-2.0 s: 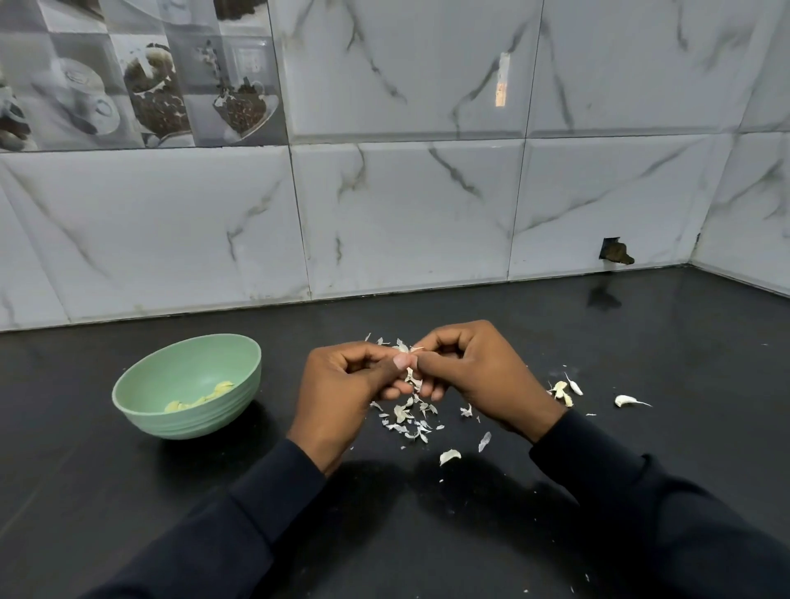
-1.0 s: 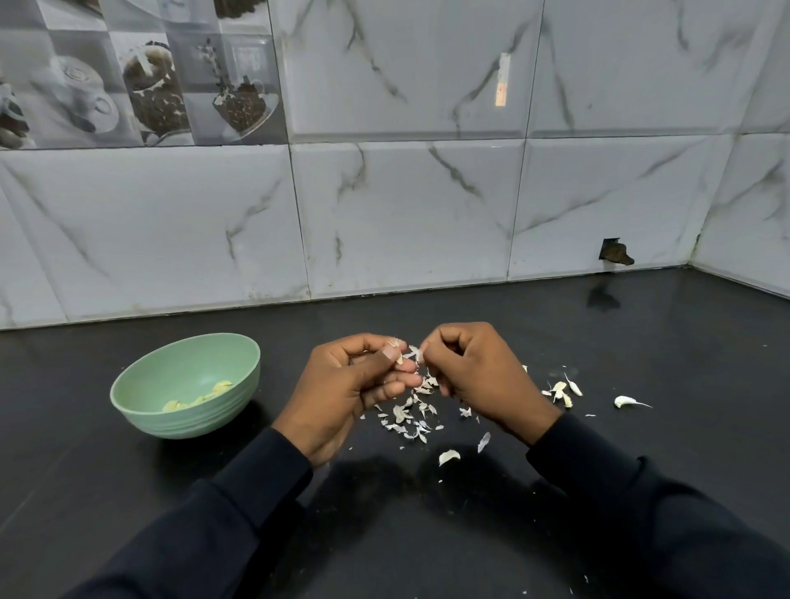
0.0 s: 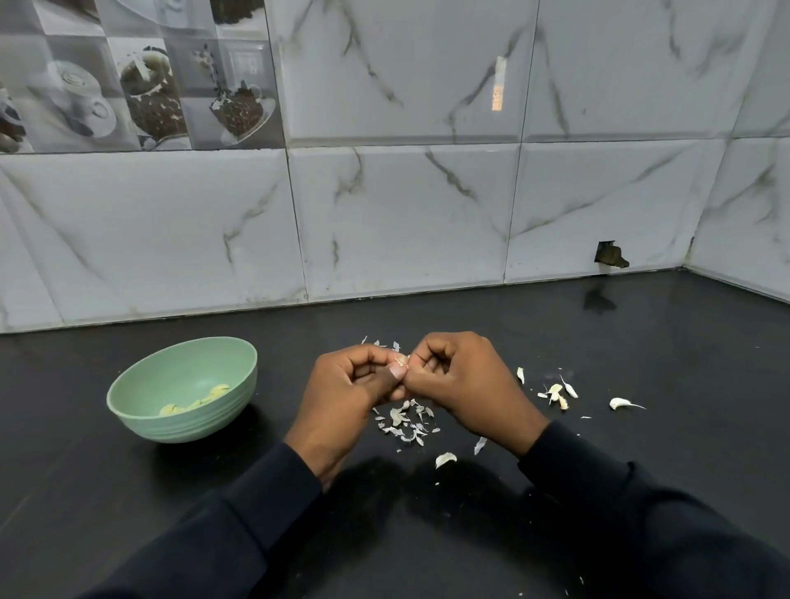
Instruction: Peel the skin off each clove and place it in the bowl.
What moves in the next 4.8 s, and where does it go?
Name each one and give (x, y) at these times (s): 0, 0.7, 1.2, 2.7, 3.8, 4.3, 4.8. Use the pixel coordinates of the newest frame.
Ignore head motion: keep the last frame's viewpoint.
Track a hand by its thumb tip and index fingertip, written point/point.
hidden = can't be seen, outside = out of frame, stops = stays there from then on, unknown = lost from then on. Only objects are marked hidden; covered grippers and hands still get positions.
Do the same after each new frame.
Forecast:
left hand: (401, 368)/(404, 366) (397, 359)/(404, 359) (393, 356)/(401, 354) (406, 370)/(412, 360) (395, 364)/(400, 361) (386, 361)/(390, 357) (392, 369)/(394, 374)
right hand: (405, 373)/(419, 384) (405, 367)/(411, 381) (421, 354)/(422, 367) (415, 360)/(428, 371) (409, 363)/(410, 368) (437, 349)/(429, 359) (409, 373)/(394, 347)

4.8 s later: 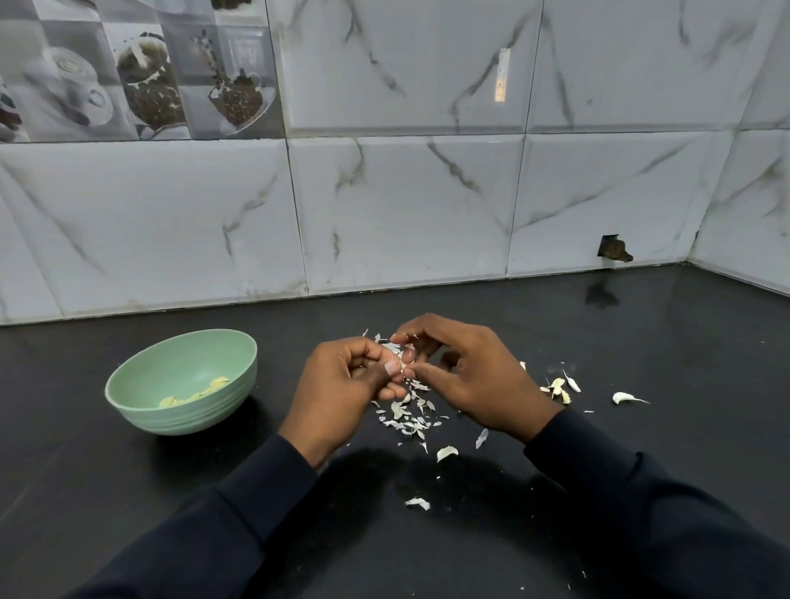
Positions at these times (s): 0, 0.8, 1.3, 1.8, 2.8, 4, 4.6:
small garlic clove: (401, 366) (402, 360) (397, 358) (393, 357) (243, 301) hidden hidden
slender garlic clove: hidden hidden hidden hidden hidden (551, 383) (399, 366)
left hand: (393, 362)/(396, 367) (397, 355)/(400, 363) (384, 363)/(396, 353) (383, 362)/(390, 346) (369, 379)/(369, 384) (403, 390)/(407, 385) (397, 370)/(398, 363)
right hand: (410, 366)/(396, 340) (414, 362)/(404, 341) (416, 364)/(412, 358) (432, 374)/(408, 351) (244, 296)/(248, 304) (561, 381)/(558, 383) (402, 377)/(405, 380)

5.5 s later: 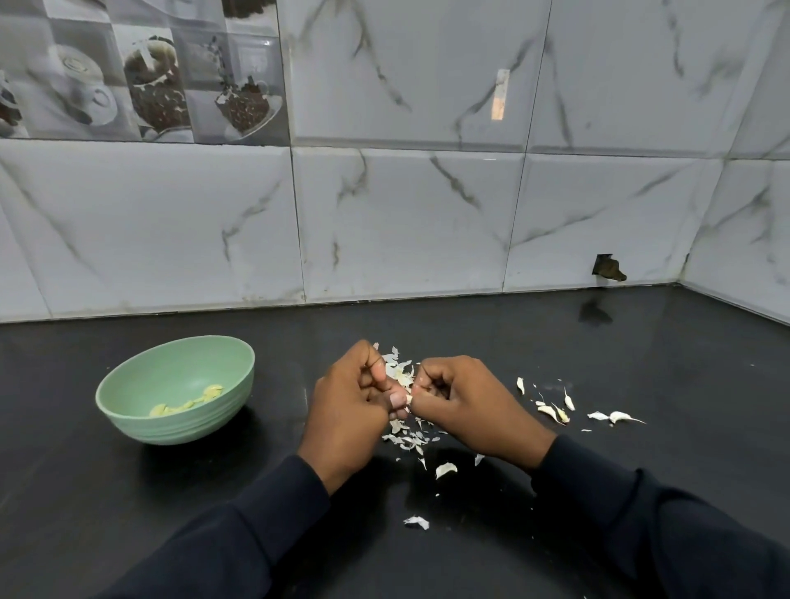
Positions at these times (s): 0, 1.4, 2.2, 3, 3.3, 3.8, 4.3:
slender garlic clove: (409, 398) (405, 386) (408, 379) (406, 379) (408, 381) (406, 377) (411, 369)
left hand: (390, 397)/(378, 385) (399, 383)/(397, 373) (403, 376)/(404, 372) (401, 379)/(398, 366) (404, 381)/(398, 369) (402, 377)/(397, 366) (412, 378)/(411, 359)
right hand: (409, 399)/(425, 406) (412, 387)/(419, 351) (413, 376)/(420, 349) (406, 382)/(411, 379) (413, 385)/(421, 358) (415, 371)/(424, 358) (418, 370)/(446, 337)

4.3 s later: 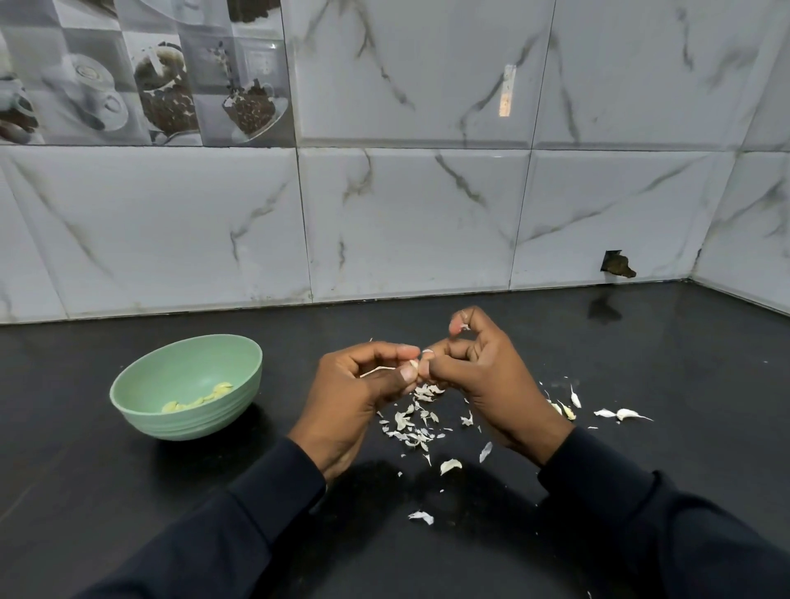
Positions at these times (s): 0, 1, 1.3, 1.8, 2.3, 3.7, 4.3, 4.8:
slender garlic clove: (415, 366) (413, 369) (413, 383) (420, 379) (413, 370) (422, 379) (397, 361) (414, 378)
left hand: (416, 375)/(415, 356) (408, 378)/(402, 358) (407, 379)/(400, 360) (415, 383)/(400, 366) (412, 380)/(411, 364) (417, 377)/(428, 365) (392, 366)/(394, 352) (409, 381)/(407, 368)
right hand: (422, 367)/(450, 334) (434, 363)/(419, 362) (419, 385)/(431, 381) (425, 376)/(423, 383) (419, 371)/(415, 381) (426, 371)/(432, 386) (425, 367)/(440, 404) (416, 379)/(422, 389)

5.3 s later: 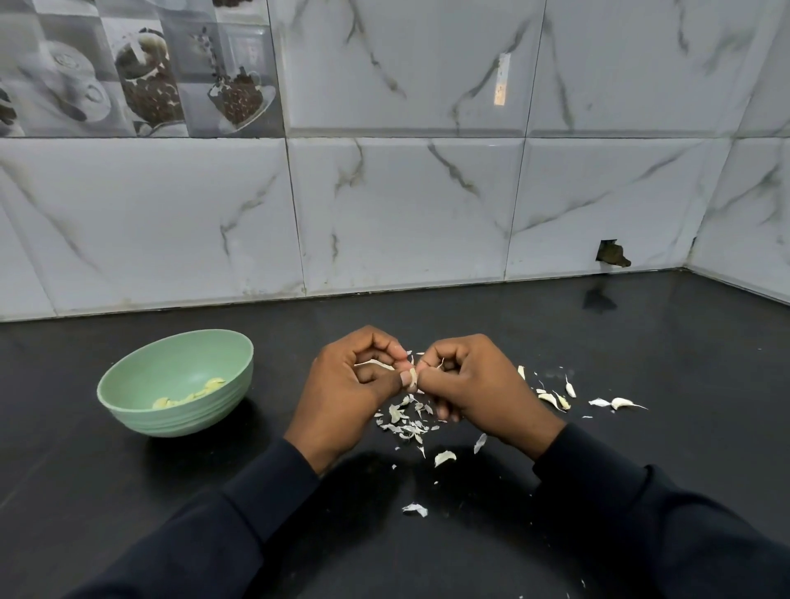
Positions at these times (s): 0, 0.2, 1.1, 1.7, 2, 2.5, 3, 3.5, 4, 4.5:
slender garlic clove: (412, 375) (413, 372) (398, 362) (402, 366) (380, 327) hidden hidden hidden hidden hidden
white garlic clove: (548, 398) (548, 398) (548, 398) (548, 398) (548, 398) (548, 398) (548, 398) (542, 394) (398, 362) (397, 374)
left hand: (406, 377)/(400, 360) (406, 371)/(407, 361) (398, 364)/(399, 354) (396, 367)/(395, 361) (378, 357)/(385, 368) (349, 387)/(350, 392) (396, 378)/(397, 384) (394, 377)/(396, 379) (400, 373)/(394, 367) (391, 374)/(391, 383)
right hand: (405, 375)/(422, 388) (413, 369)/(424, 384) (426, 361)/(436, 383) (406, 378)/(406, 369) (388, 329)/(384, 339) (189, 339)/(200, 352) (535, 348)/(534, 357) (546, 391)/(547, 395) (406, 360)/(399, 354) (407, 367)/(404, 373)

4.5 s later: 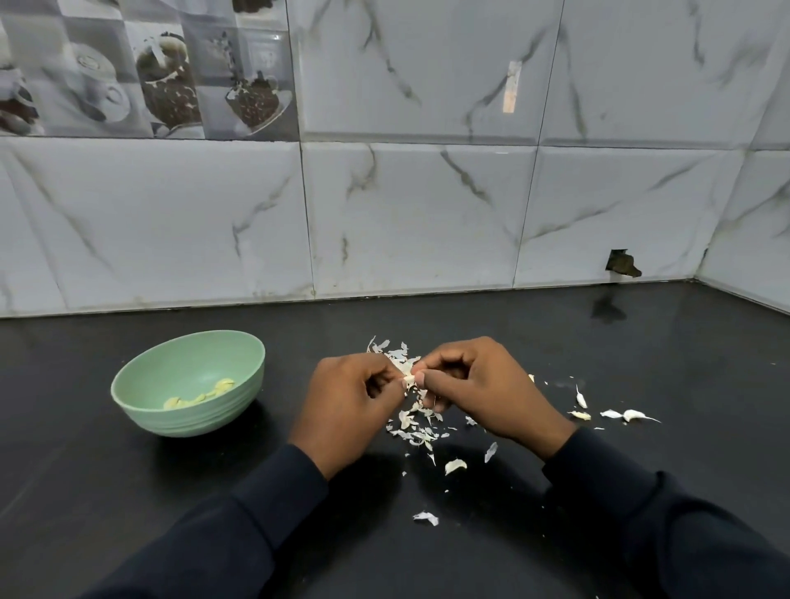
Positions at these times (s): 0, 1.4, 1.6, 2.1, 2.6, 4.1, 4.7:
white garlic clove: (410, 380) (405, 371) (413, 364) (412, 363) (413, 369) (193, 359) hidden
left hand: (403, 380)/(402, 389) (398, 372)/(406, 380) (398, 372)/(410, 382) (400, 363)/(411, 370) (406, 371)/(415, 380) (395, 425)/(370, 380) (395, 384)/(422, 369)
right hand: (418, 374)/(415, 379) (426, 361)/(438, 375) (427, 363)/(420, 354) (418, 366)/(405, 358) (418, 368)/(411, 367) (206, 350)/(211, 354) (504, 325)/(504, 333)

